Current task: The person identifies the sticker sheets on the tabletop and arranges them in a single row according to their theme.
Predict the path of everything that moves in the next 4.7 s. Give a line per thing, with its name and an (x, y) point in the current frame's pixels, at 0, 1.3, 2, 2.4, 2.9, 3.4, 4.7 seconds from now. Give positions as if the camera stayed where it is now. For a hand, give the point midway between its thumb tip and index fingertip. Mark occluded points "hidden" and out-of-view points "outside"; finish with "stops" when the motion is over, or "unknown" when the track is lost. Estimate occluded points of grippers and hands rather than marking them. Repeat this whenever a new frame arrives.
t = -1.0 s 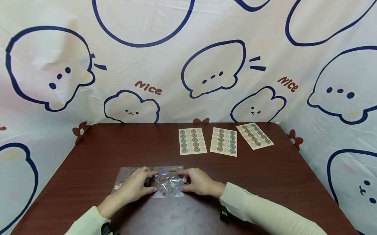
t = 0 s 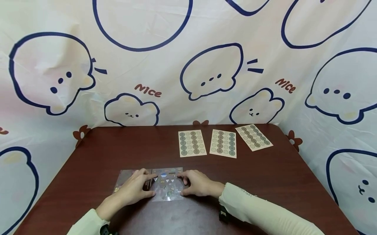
left hand: (153, 184) (153, 184) (153, 184) (154, 179) (158, 169) (163, 162) (169, 153)
right hand: (174, 185) (174, 185) (175, 184) (176, 177) (181, 165) (186, 159) (195, 148)

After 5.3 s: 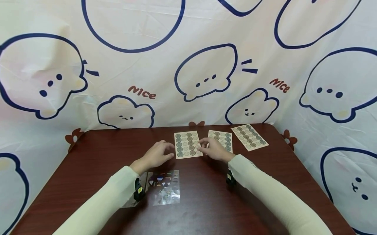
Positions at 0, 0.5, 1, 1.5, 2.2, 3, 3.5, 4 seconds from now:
left hand: (170, 152) (172, 150) (173, 147) (174, 146) stops

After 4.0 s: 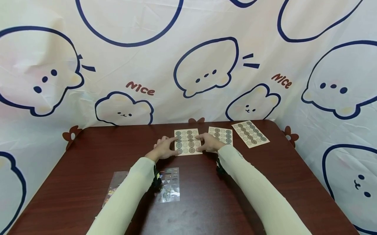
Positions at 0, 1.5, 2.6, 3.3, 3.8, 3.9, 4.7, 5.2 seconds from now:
beige sheet of round stickers: (188, 142) (187, 141) (186, 143) (186, 144) (187, 146) (186, 146) (186, 150) (188, 152)
left hand: (176, 144) (176, 144) (175, 143) (175, 144) (175, 147) (175, 147) (175, 151) (176, 153)
right hand: (192, 143) (192, 142) (190, 141) (191, 142) (191, 144) (191, 145) (192, 150) (194, 151)

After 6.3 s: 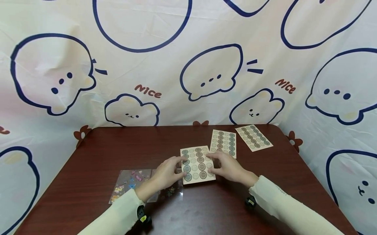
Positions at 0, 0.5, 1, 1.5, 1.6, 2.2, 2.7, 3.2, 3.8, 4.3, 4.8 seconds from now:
beige sheet of round stickers: (197, 164) (199, 171) (200, 178) stops
left hand: (184, 166) (185, 172) (186, 179) (186, 183) (186, 182) (187, 182) (187, 183) (187, 183) (187, 181) (187, 172) (188, 163)
right hand: (203, 162) (205, 169) (206, 177) (206, 180) (207, 181) (207, 182) (207, 183) (207, 183) (207, 180) (213, 167) (218, 158)

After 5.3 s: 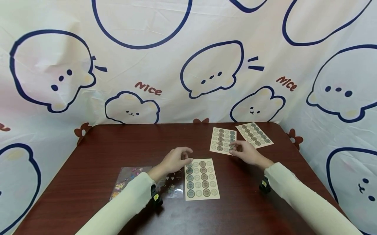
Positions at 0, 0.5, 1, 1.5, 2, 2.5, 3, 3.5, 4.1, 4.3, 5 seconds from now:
beige sheet of round stickers: (223, 141) (223, 141) (223, 141) (219, 141) (209, 141) (201, 143) stops
left hand: (189, 156) (191, 152) (189, 151) (186, 149) (185, 147) (187, 144) stops
right hand: (226, 148) (228, 144) (230, 144) (224, 144) (215, 144) (207, 145) stops

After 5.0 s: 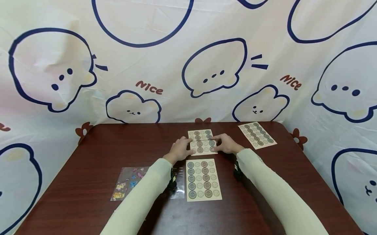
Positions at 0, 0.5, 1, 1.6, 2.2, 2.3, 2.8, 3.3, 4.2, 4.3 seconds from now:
beige sheet of round stickers: (202, 142) (202, 142) (203, 142) (203, 142) (203, 143) (204, 144) (206, 144) (208, 146) (211, 150) (211, 150)
left hand: (190, 144) (191, 144) (192, 143) (191, 143) (191, 143) (191, 143) (193, 145) (195, 147) (198, 152) (198, 152)
right hand: (207, 143) (206, 142) (207, 139) (208, 139) (208, 140) (208, 141) (211, 142) (213, 144) (216, 148) (216, 148)

